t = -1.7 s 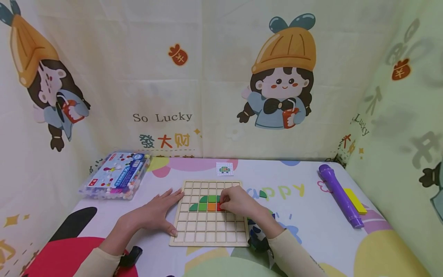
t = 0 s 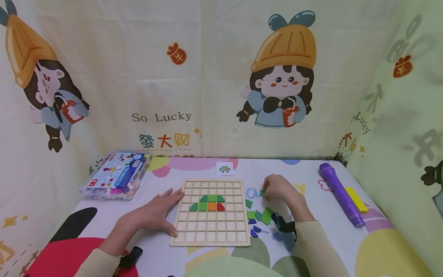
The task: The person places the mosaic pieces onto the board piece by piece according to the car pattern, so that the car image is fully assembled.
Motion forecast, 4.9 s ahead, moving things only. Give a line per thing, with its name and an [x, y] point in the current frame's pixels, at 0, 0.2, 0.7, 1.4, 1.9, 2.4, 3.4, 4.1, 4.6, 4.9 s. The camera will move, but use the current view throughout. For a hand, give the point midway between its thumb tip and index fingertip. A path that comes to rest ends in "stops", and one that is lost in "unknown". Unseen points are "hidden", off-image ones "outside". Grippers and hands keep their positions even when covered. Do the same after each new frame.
dark green quarter-circle tile: [262, 192] [261, 192] [258, 193] [242, 196] [230, 204] [229, 207] stops
dark green quarter-circle tile: [248, 204] [248, 204] [248, 204] [248, 204] [248, 204] [248, 204] [248, 204] [248, 204] [231, 204] [213, 209]
right hand: [265, 195] [265, 195] [264, 194] [245, 197] [231, 205] [229, 209] [249, 206] [251, 205] [231, 208] [212, 213]

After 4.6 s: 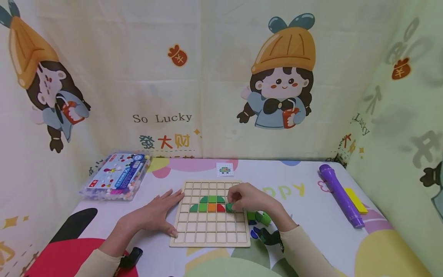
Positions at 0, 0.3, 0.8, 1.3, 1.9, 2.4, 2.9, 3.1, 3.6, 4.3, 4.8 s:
dark green quarter-circle tile: [231, 205] [213, 210] [195, 213] [193, 218] stops
right hand: [232, 209] [212, 213] [195, 215] [194, 219] [192, 217] [189, 221] [190, 221] [191, 220] [197, 217] [243, 213] [250, 218]

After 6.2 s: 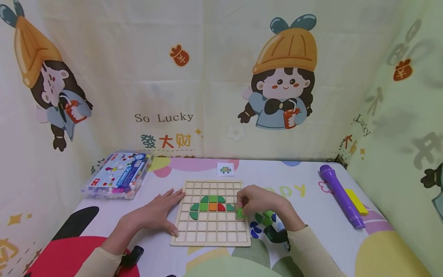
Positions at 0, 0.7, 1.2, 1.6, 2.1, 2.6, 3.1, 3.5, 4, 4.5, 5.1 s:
light green square tile: [240, 212] [205, 210] [202, 216] stops
light green square tile: [269, 213] [269, 213] [269, 213] [269, 213] [269, 213] [269, 213] [267, 212] [266, 211] [265, 208] [263, 205] [252, 199]
right hand: [242, 213] [206, 211] [202, 217] [204, 219] [229, 213] [259, 213] [267, 213] [267, 213] [266, 212] [265, 208] [255, 200]

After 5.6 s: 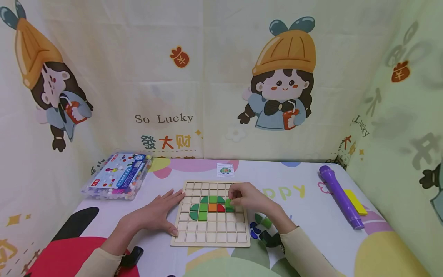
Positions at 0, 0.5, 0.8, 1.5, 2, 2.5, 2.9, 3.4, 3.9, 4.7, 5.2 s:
light green square tile: [229, 204] [214, 211] [211, 215] stops
light green square tile: [267, 223] [267, 223] [267, 223] [267, 223] [267, 223] [265, 221] [265, 219] [258, 215] [256, 214] [250, 210] [229, 212]
right hand: [230, 204] [214, 212] [211, 217] [219, 214] [249, 215] [267, 222] [264, 219] [262, 217] [259, 216] [250, 212] [230, 213]

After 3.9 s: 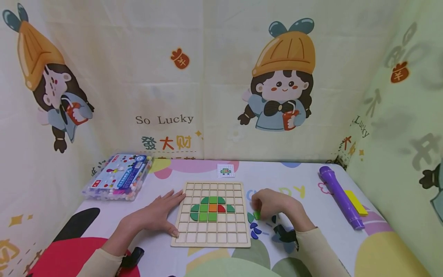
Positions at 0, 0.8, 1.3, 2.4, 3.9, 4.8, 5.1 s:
light green square tile: [257, 215] [251, 210] [229, 212] [221, 217] stops
dark green quarter-circle tile: [251, 218] [251, 218] [251, 218] [251, 218] [248, 217] [237, 218] [237, 218]
right hand: [260, 217] [250, 213] [230, 213] [235, 217] [248, 217] [239, 219] [239, 220]

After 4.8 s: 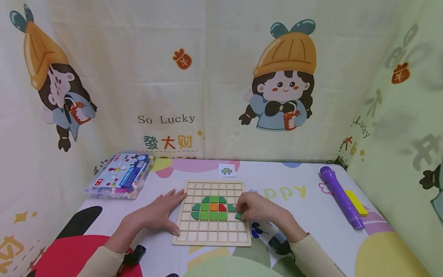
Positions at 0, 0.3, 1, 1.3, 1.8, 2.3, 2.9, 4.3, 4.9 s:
dark blue semicircle tile: [255, 225] [255, 225] [255, 225] [255, 225] [255, 225] [255, 225] [255, 225] [253, 221] [246, 221]
right hand: [240, 218] [240, 219] [236, 220] [232, 219] [228, 219] [230, 219] [233, 218] [254, 225] [247, 223]

